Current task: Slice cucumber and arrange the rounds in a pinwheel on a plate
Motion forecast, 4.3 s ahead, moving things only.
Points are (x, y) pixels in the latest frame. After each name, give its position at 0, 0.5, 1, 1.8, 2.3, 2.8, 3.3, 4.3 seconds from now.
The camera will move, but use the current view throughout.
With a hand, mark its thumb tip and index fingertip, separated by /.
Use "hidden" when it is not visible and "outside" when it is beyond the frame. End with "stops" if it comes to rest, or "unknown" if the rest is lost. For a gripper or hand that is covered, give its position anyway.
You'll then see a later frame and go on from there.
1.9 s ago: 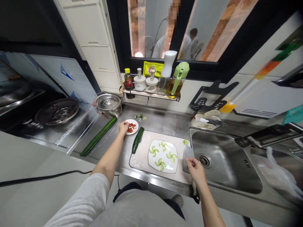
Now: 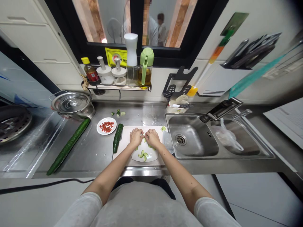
small red garnish piece: hidden hidden hidden hidden hidden hidden (108, 125) (147, 135)
left hand: (143, 135)/(143, 134) (143, 136)/(142, 134) (142, 134)/(141, 134) (108, 130)/(108, 130) (108, 126)/(108, 127) (107, 126)/(107, 126) (109, 125)/(109, 126) (147, 136)/(145, 134)
right hand: (146, 136)/(145, 137) (146, 136)/(146, 137) (147, 135)/(146, 136) (157, 139)/(155, 139) (157, 140)/(156, 140) (157, 141)/(155, 140) (158, 142)/(157, 142) (151, 137)/(150, 138)

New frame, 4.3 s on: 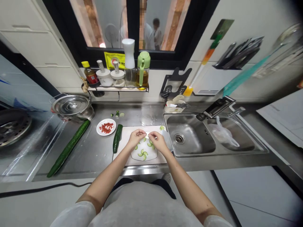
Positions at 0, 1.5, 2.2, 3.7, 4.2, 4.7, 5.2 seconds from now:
small red garnish piece: (146, 134) (151, 143) (152, 144) hidden hidden hidden (152, 144)
left hand: (146, 134)/(145, 133) (151, 143)/(151, 142) (149, 143)/(150, 143) (150, 143)/(151, 143) (150, 142)/(151, 143) (150, 142)/(151, 142) (140, 138)/(140, 138)
right hand: (150, 135)/(149, 136) (153, 144)/(153, 145) (155, 143)/(154, 144) (153, 143)/(153, 144) (154, 143)/(154, 143) (154, 142)/(154, 143) (160, 141)/(159, 142)

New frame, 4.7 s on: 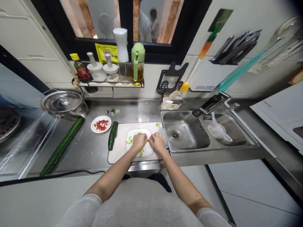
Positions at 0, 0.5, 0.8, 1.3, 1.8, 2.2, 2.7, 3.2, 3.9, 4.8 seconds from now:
small red garnish piece: hidden hidden hidden hidden hidden (97, 122) (119, 128) (135, 137) (138, 147) (139, 149)
left hand: (145, 138)/(146, 139) (136, 135)/(136, 135) (115, 133)/(116, 133) (96, 126)/(97, 125) (100, 126)/(100, 126) (97, 122)/(96, 122) (121, 128)/(118, 126) (135, 140)/(136, 136) (135, 149)/(136, 148) (137, 148)/(137, 149)
right hand: (150, 138)/(150, 140) (156, 137)/(154, 138) (156, 138)/(155, 138) (155, 137)/(155, 138) (156, 140)/(155, 141) (155, 139)/(155, 140) (147, 137)/(146, 138) (138, 138)/(136, 138) (140, 148)/(140, 150) (140, 148)/(141, 150)

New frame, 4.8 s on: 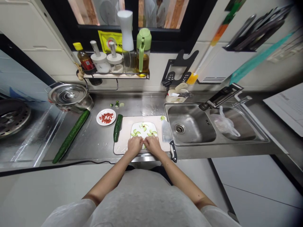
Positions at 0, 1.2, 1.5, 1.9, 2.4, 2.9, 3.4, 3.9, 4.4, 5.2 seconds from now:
small red garnish piece: hidden hidden hidden hidden hidden hidden hidden hidden (103, 118) (134, 129)
left hand: (142, 141)/(142, 142) (132, 135)/(132, 135) (120, 130)/(120, 129) (108, 125)/(107, 124) (106, 119)/(107, 119) (107, 119)/(106, 120) (103, 119)/(103, 118) (105, 120)/(105, 122) (104, 118)/(103, 117) (135, 130)/(133, 127)
right hand: (145, 141)/(145, 143) (161, 131)/(160, 132) (163, 132)/(162, 133) (163, 133)/(162, 133) (162, 133)/(161, 133) (161, 133)/(160, 133) (160, 133)/(160, 134) (160, 134)/(159, 135) (160, 134)/(159, 135) (136, 131)/(134, 131)

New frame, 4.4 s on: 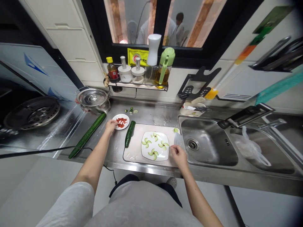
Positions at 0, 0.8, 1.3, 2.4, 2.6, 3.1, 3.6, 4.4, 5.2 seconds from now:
small red garnish piece: (117, 122) (146, 138) (148, 142) stops
left hand: (119, 122)/(117, 122) (148, 139)/(146, 136) (141, 140)/(142, 138) (145, 142)/(145, 140) (145, 142)/(145, 140) (145, 142)/(145, 140) (140, 140)/(140, 139) (141, 151)/(141, 146) (141, 153)/(139, 148)
right hand: (172, 148)/(171, 149) (148, 141)/(147, 141) (150, 141)/(150, 143) (148, 141)/(148, 143) (149, 141)/(149, 143) (149, 141)/(149, 143) (168, 136)/(170, 143) (168, 154)/(167, 152) (174, 157)/(176, 157)

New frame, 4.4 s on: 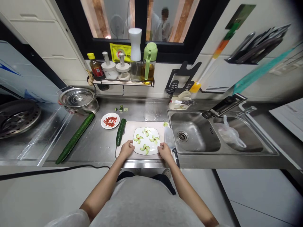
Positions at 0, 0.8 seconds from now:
right hand: (159, 147)/(159, 145) (163, 149)/(166, 149)

